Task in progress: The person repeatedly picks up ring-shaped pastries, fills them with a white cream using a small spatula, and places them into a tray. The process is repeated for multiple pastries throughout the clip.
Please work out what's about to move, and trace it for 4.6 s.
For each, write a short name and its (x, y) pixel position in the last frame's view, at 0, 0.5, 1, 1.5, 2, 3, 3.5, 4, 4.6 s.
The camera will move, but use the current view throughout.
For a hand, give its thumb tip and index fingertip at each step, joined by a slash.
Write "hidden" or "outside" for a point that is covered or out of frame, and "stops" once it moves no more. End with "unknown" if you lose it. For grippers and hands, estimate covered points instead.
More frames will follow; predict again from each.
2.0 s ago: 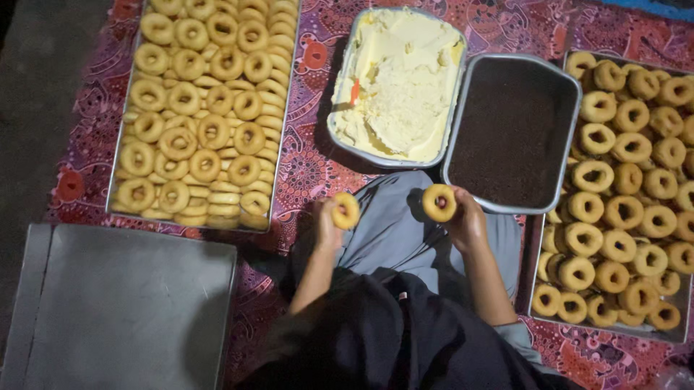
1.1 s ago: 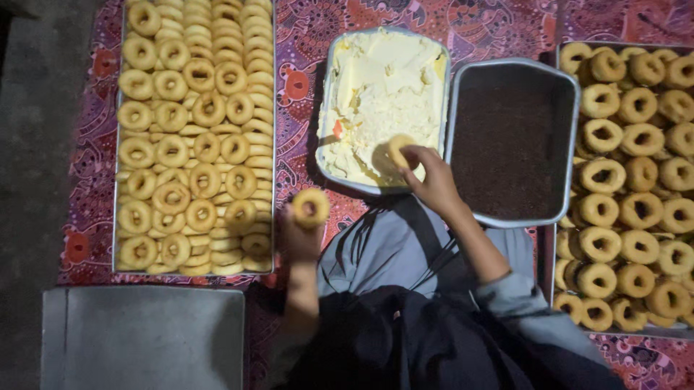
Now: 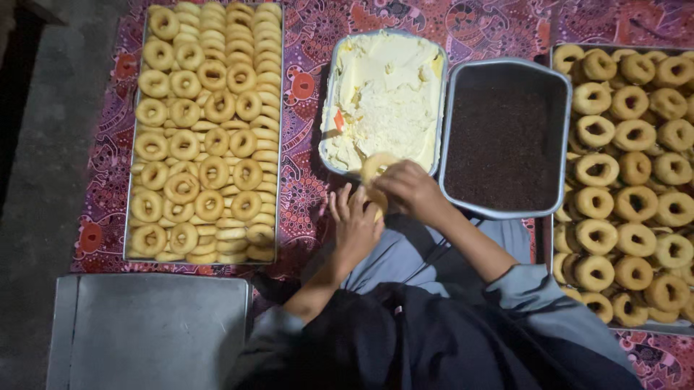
ring-shaped pastry: (380, 169) (374, 157) (395, 138) (379, 158) (383, 179) (513, 171) (512, 156) outside outside
ring-shaped pastry: (374, 203) (363, 205) (354, 196) (359, 187) (360, 180) (486, 158) (471, 170) (690, 289) hidden
left hand: (381, 220)/(373, 206) (370, 222)/(366, 209) (336, 194)/(352, 185) (339, 185)/(353, 171) (344, 186)/(357, 172) (483, 168)/(479, 161) (465, 163)/(476, 158) (458, 176)/(455, 161) (268, 250)/(265, 248)
right hand: (386, 197)/(376, 179) (375, 188)/(364, 171) (394, 161)/(391, 147) (382, 175)/(380, 163) (390, 200)/(384, 186) (521, 177)/(521, 172) (513, 172)/(533, 152) outside outside

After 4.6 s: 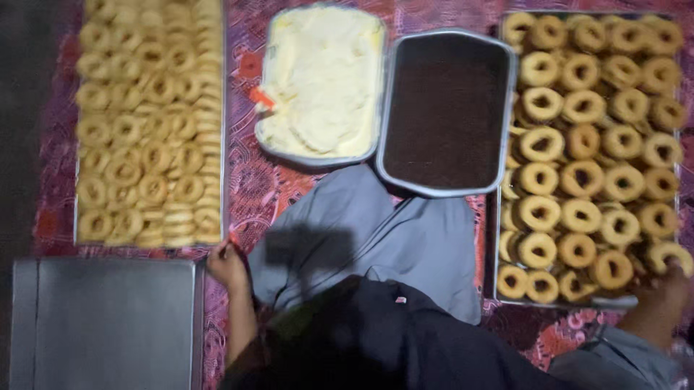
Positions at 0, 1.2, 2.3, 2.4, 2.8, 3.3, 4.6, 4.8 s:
ring-shaped pastry: (670, 259) hidden (639, 247) stops
ring-shaped pastry: hidden (327, 190) (317, 159) (316, 161) (429, 147) (454, 144) (523, 251) (533, 268)
ring-shaped pastry: hidden (305, 203) (308, 168) (313, 172) (374, 155) (427, 144) hidden hidden
left hand: (230, 243)/(227, 241) (300, 202)/(289, 186) (287, 164)/(309, 153) (296, 161)/(314, 151) (356, 154)/(367, 145) (413, 137)/(427, 137) (192, 231)/(190, 231) (135, 217)/(138, 233)
right hand: (665, 251)/(656, 247) (332, 192)/(329, 175) (323, 177)/(314, 167) (326, 176)/(316, 165) (430, 157)/(433, 148) (459, 157)/(466, 142) (563, 265)/(605, 275) (529, 224)/(564, 221)

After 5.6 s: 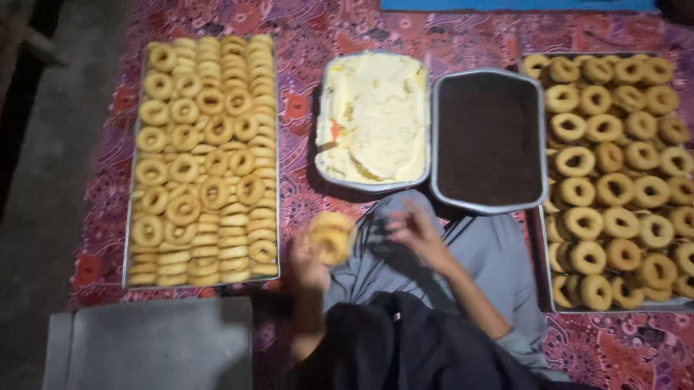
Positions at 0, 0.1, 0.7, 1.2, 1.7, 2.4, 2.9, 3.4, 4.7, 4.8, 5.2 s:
ring-shaped pastry: (332, 227) (388, 235) (428, 182) (460, 157) (442, 104) (403, 167) (374, 145) (383, 150) (514, 181) (514, 181) (505, 160)
ring-shaped pastry: (329, 245) (369, 249) (364, 226) (382, 234) (389, 239) (392, 230) (356, 207) (355, 189) (483, 167) (477, 162) (480, 176)
left hand: (320, 242)/(307, 227) (367, 248)/(365, 227) (345, 220)/(362, 215) (363, 224)/(387, 226) (369, 225)/(384, 236) (366, 218)/(390, 220) (337, 208)/(346, 200) (338, 189)/(350, 177) (480, 175)/(477, 171) (474, 168)/(470, 168) (469, 167)/(481, 164)
right hand: (404, 232)/(406, 204) (391, 233)/(390, 213) (431, 195)/(437, 173) (474, 157)/(469, 150) (438, 118)/(436, 111) (409, 179)/(407, 164) (375, 163)/(372, 153) (381, 166)/(375, 155) (528, 183)/(522, 174) (526, 183)/(521, 172) (517, 166)/(528, 155)

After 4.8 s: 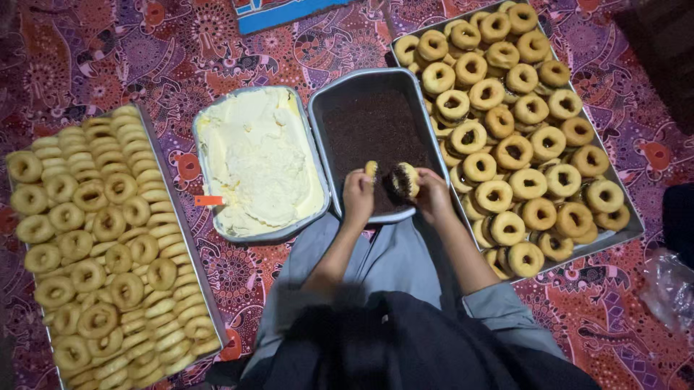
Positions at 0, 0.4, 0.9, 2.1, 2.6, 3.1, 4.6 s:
ring-shaped pastry: (406, 181) (381, 171) (567, 240) (550, 244) stops
ring-shaped pastry: (370, 170) (376, 183) (560, 250) hidden hidden hidden hidden
ring-shaped pastry: hidden hidden hidden hidden (239, 266) (255, 272) (390, 184)
ring-shaped pastry: hidden hidden hidden hidden (245, 256) (283, 262) (354, 205)
left hand: (368, 178)/(366, 178) (363, 179)/(373, 171) (358, 210)/(349, 196) (131, 283)/(133, 297) (250, 263)/(230, 257) (264, 261)/(281, 246) (347, 204)/(349, 200)
right hand: (416, 179)/(410, 169) (395, 173)/(404, 157) (569, 243)/(572, 239) (502, 187)/(518, 180) (369, 224)/(368, 205) (291, 267)/(281, 250) (384, 192)/(384, 184)

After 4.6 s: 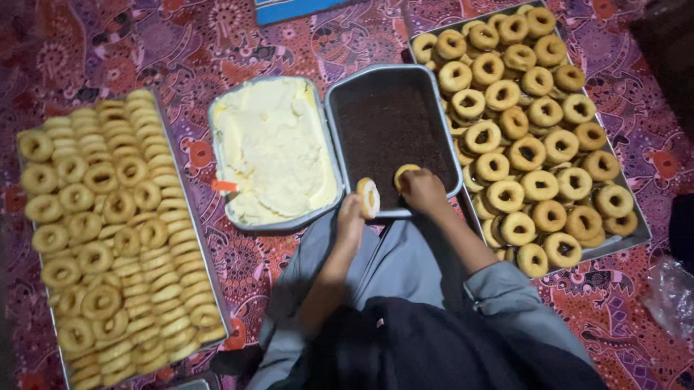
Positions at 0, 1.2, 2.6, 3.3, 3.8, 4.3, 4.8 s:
ring-shaped pastry: (408, 177) (603, 221) hidden (608, 240) stops
ring-shaped pastry: (368, 197) (595, 226) hidden hidden hidden hidden hidden
ring-shaped pastry: hidden hidden hidden (297, 281) (264, 205) (272, 198) (273, 226)
ring-shaped pastry: hidden hidden hidden (311, 267) (286, 250) (286, 236) (289, 237)
left hand: (360, 196)/(362, 192) (362, 201)/(361, 191) (114, 311)/(82, 343) (292, 260)/(315, 248) (262, 258)/(280, 242) (266, 246)/(282, 229) (274, 246)/(283, 225)
right hand: (398, 186)/(398, 178) (597, 232)/(604, 224) (507, 198)/(538, 187) (322, 280)/(321, 262) (291, 208)/(281, 201) (295, 220)/(284, 204) (294, 234)/(288, 221)

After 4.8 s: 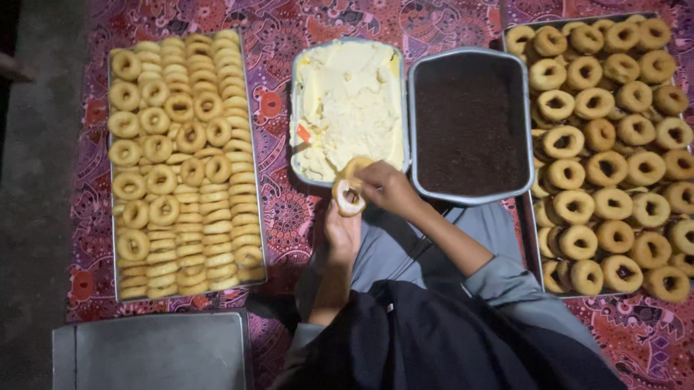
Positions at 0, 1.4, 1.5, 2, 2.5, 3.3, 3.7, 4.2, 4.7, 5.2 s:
ring-shaped pastry: (685, 236) (685, 236) (685, 236) (685, 236) (685, 236) (685, 236) outside outside hidden hidden
ring-shaped pastry: (587, 276) (587, 276) (587, 276) (587, 276) (587, 276) (587, 276) (598, 205) (587, 211) stops
ring-shaped pastry: (621, 273) (621, 273) (621, 273) (621, 273) (621, 273) (621, 273) (634, 203) (633, 214) stops
ring-shaped pastry: (667, 284) (667, 284) (667, 284) (667, 284) (667, 284) (667, 284) (683, 213) (684, 229) stops
ring-shaped pastry: (359, 171) (539, 159) (594, 176) outside outside outside outside outside stops
ring-shaped pastry: (348, 196) (497, 169) (545, 185) hidden hidden hidden hidden hidden hidden hidden
metal tray of filled pastries: (604, 155) (604, 155) (604, 155) (604, 155) (604, 155) (604, 155) (632, 101) (605, 120) stops
empty metal tray: (150, 354) (150, 354) (150, 354) (150, 354) (150, 354) (150, 354) (150, 354) (150, 354) outside (49, 344)
left hand: (332, 200)/(345, 183) (471, 161)/(478, 161) (473, 165)/(471, 158) (413, 215)/(409, 198) (414, 213)/(410, 197) (411, 208)/(407, 194) (411, 211)/(407, 196) (271, 320)/(264, 323) (224, 375)/outside outside
right hand: (361, 190)/(359, 176) (519, 164)/(516, 159) (573, 189)/(568, 184) outside outside (603, 274)/(609, 264) (602, 220)/(605, 215) (593, 251)/(600, 256) (466, 192)/(474, 183) (358, 262)/(345, 230)

